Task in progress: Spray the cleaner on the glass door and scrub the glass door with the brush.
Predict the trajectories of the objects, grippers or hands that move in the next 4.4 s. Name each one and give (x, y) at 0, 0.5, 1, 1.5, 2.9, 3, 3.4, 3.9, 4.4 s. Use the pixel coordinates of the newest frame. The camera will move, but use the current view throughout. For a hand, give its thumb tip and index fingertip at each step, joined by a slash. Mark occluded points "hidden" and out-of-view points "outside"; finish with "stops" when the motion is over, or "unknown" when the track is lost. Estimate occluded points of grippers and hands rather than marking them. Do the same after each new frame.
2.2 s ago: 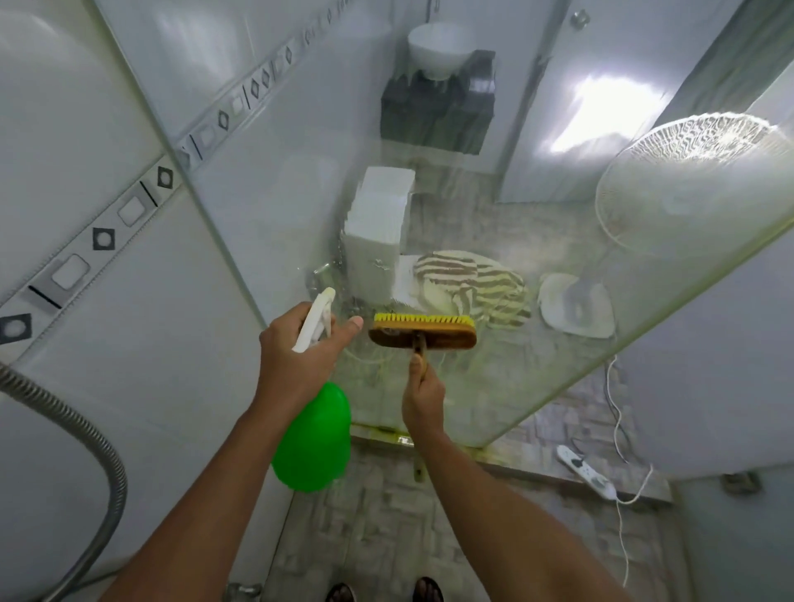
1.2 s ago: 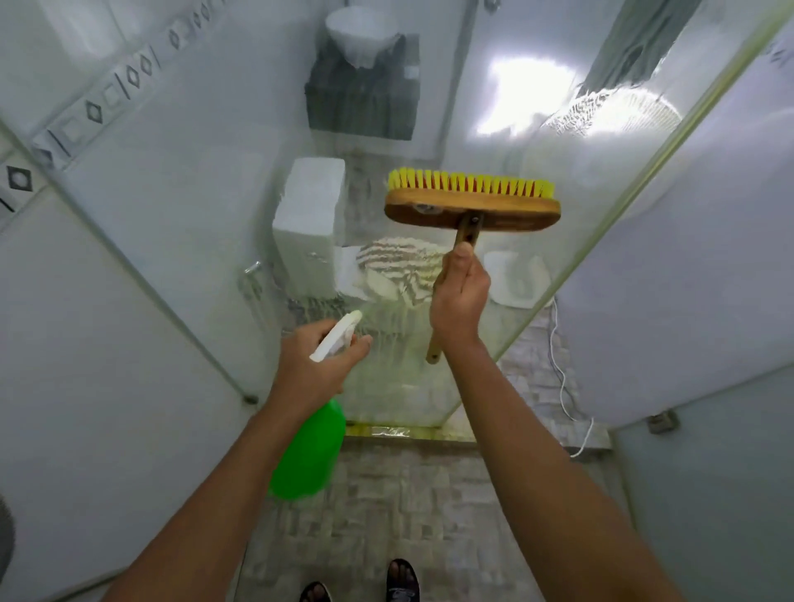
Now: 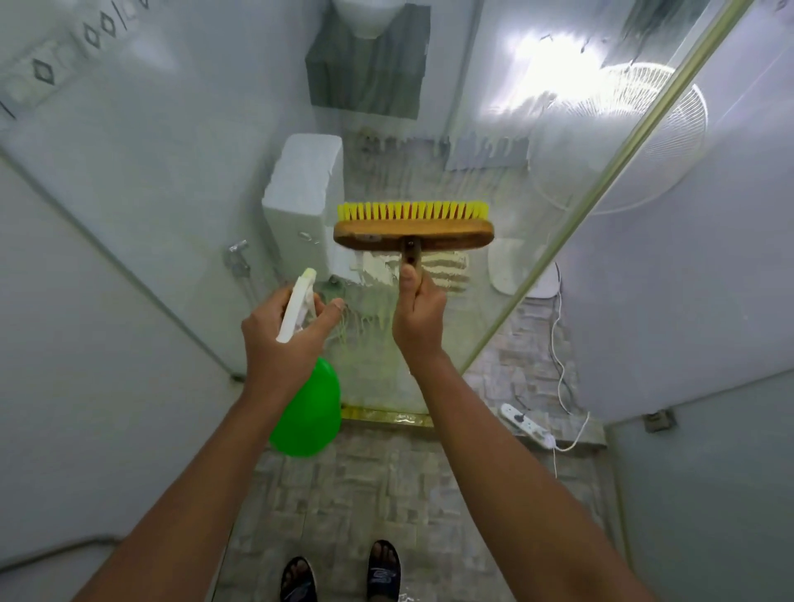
green spray bottle with white trigger: (305, 387) (269, 426) (219, 436) (177, 428) (266, 346) (254, 351) (190, 327) (204, 330) (338, 310)
wooden scrub brush with yellow bristles: (412, 251) (371, 288) (308, 247) (248, 275) (382, 212) (378, 270) outside (410, 182) outside
left hand: (337, 299)/(320, 311) (298, 326)/(284, 352) (236, 324)/(224, 363) (203, 324)/(176, 354) (297, 199)/(280, 240) (279, 202)/(263, 241) (218, 148)/(204, 183) (256, 123)/(240, 160) (435, 105)/(399, 147)
right hand: (410, 266)/(401, 285) (367, 304)/(366, 326) (306, 266)/(309, 287) (240, 295)/(263, 305) (378, 233)/(367, 259) (375, 282)/(368, 305) outside (399, 196)/(393, 253) outside

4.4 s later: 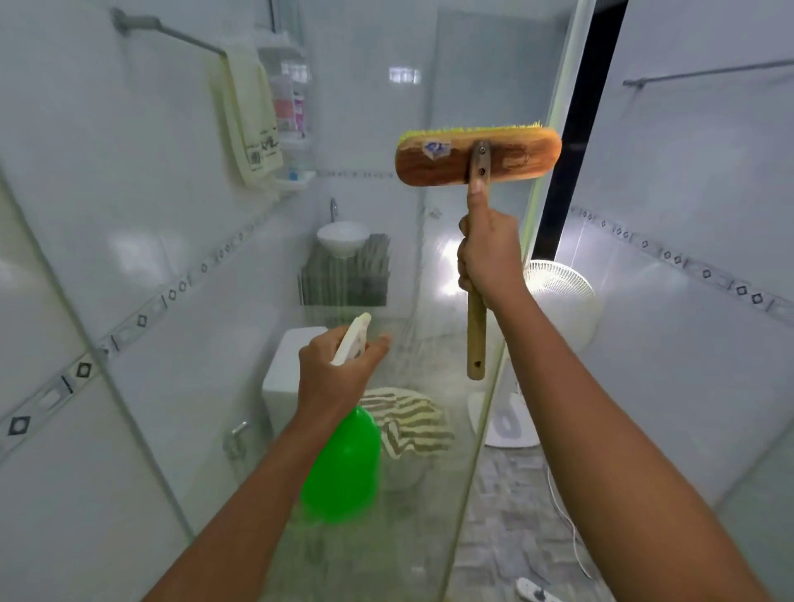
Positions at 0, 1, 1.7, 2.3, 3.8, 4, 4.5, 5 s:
green spray bottle with white trigger: (342, 444) (309, 366) (225, 352) (149, 359) (143, 583) (134, 582) (109, 591) outside
wooden scrub brush with yellow bristles: (479, 184) (396, 323) (355, 38) (263, 253) (223, 391) (247, 467) (214, 438) (218, 359)
left hand: (385, 330)/(371, 348) (338, 231)/(327, 256) (249, 195)/(246, 226) (161, 205)/(169, 242) (182, 467)/(166, 489) (174, 466)/(159, 484) (154, 471)/(138, 489) (179, 485)/(162, 518)
right hand: (476, 178)/(472, 234) (395, 335)/(385, 366) (346, 30)/(352, 108) (249, 262)/(250, 288) (220, 408)/(231, 421) (238, 481)/(252, 481) (206, 454)/(219, 461) (209, 372)/(213, 399)

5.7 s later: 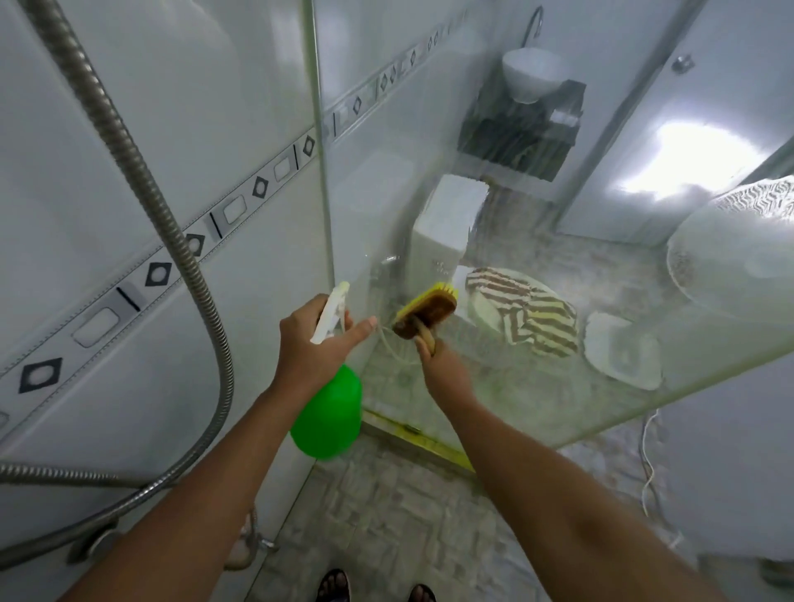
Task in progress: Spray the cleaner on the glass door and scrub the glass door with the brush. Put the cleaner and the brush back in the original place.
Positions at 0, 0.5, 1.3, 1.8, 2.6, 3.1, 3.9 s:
green spray bottle with white trigger: (328, 393) (334, 383) (405, 421) outside hidden hidden hidden
wooden scrub brush with yellow bristles: (422, 324) (417, 237) (433, 325) outside hidden hidden hidden
left hand: (373, 318)/(348, 327) (376, 302)/(355, 306) (395, 344)/(375, 356) outside unknown
right hand: (416, 335)/(423, 345) (415, 255)/(425, 274) (434, 340)/(445, 365) outside unknown

